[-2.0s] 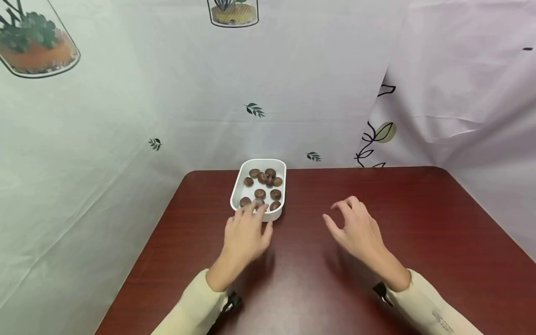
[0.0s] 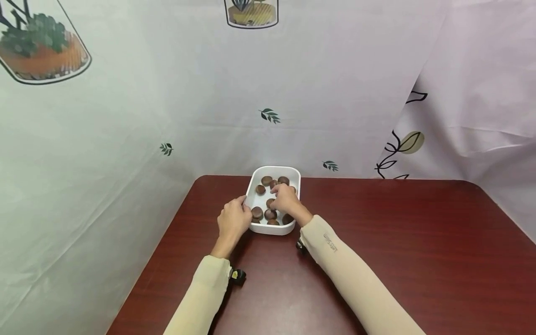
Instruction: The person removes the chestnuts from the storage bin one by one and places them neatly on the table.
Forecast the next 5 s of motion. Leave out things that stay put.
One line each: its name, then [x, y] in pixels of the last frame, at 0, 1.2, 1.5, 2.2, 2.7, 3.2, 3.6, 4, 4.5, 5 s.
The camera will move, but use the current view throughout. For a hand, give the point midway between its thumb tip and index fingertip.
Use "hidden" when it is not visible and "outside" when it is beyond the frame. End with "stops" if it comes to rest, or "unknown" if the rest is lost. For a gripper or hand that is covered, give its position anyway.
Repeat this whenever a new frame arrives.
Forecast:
brown chestnut: [271, 204] [272, 195] [284, 189] [316, 195] [321, 201] stops
right hand: [268, 200] [268, 196] [284, 189] [313, 196] [317, 203] [318, 202] [322, 194] [288, 190] [261, 206] [256, 214]

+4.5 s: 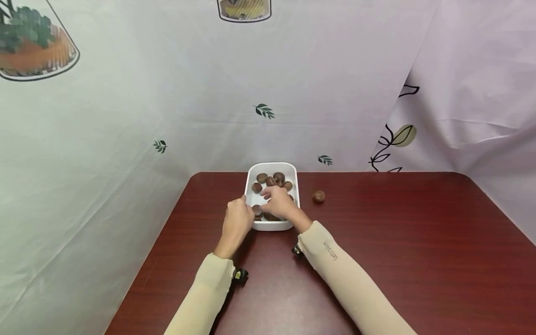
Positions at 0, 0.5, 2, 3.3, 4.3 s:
brown chestnut: [256, 210] [258, 209] [287, 187] [331, 195] hidden
right hand: [257, 202] [252, 210] [284, 190] [332, 196] [307, 185]

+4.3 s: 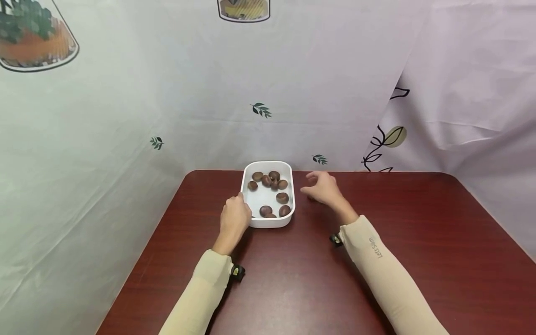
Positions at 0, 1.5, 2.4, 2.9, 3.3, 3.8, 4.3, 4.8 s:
brown chestnut: [265, 211] [263, 211] [259, 213] [259, 207] [275, 194] [302, 186] [327, 185] [342, 190]
right hand: [303, 183] [258, 212] [256, 214] [256, 207] [272, 195] [301, 185] [327, 185] [343, 190]

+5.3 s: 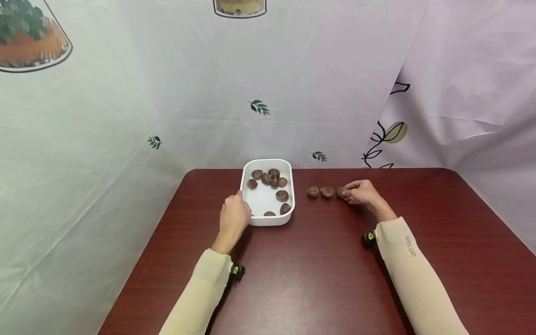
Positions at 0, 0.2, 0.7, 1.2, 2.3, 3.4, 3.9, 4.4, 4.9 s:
brown chestnut: [270, 214] [270, 214] [270, 214] [270, 214] [270, 214] [262, 213] [261, 213] [268, 203] [294, 187]
right hand: [342, 192] [341, 192] [340, 192] [318, 181] [261, 211] [256, 216] [255, 214] [263, 204] [290, 185]

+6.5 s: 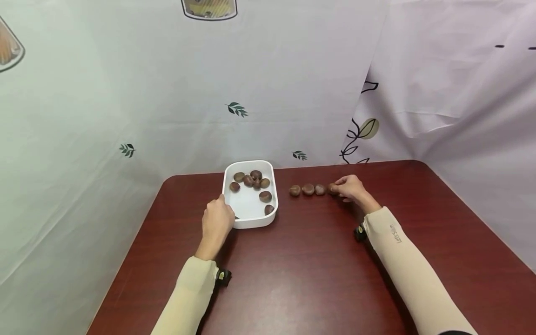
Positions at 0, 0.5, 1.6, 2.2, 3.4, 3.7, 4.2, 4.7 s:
brown chestnut: [236, 218] [236, 218] [236, 218] hidden [238, 215] [242, 208] [272, 189] [290, 188]
right hand: [332, 187] [334, 186] [248, 195] [231, 213] [231, 217] [235, 209] [267, 189] [287, 188]

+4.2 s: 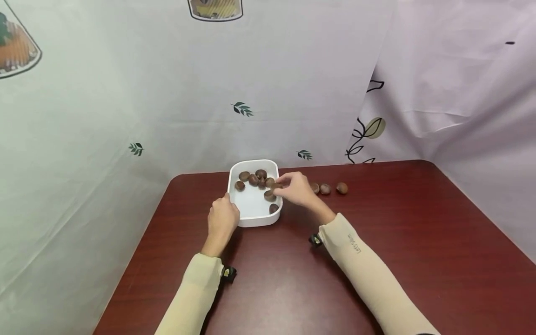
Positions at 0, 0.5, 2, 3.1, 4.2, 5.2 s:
brown chestnut: [276, 188] [295, 187] [301, 200] stops
brown chestnut: [274, 208] [274, 208] [274, 208] [274, 208] hidden [246, 209]
right hand: [271, 188] [292, 187] [299, 200] [263, 190] [255, 201] [243, 212]

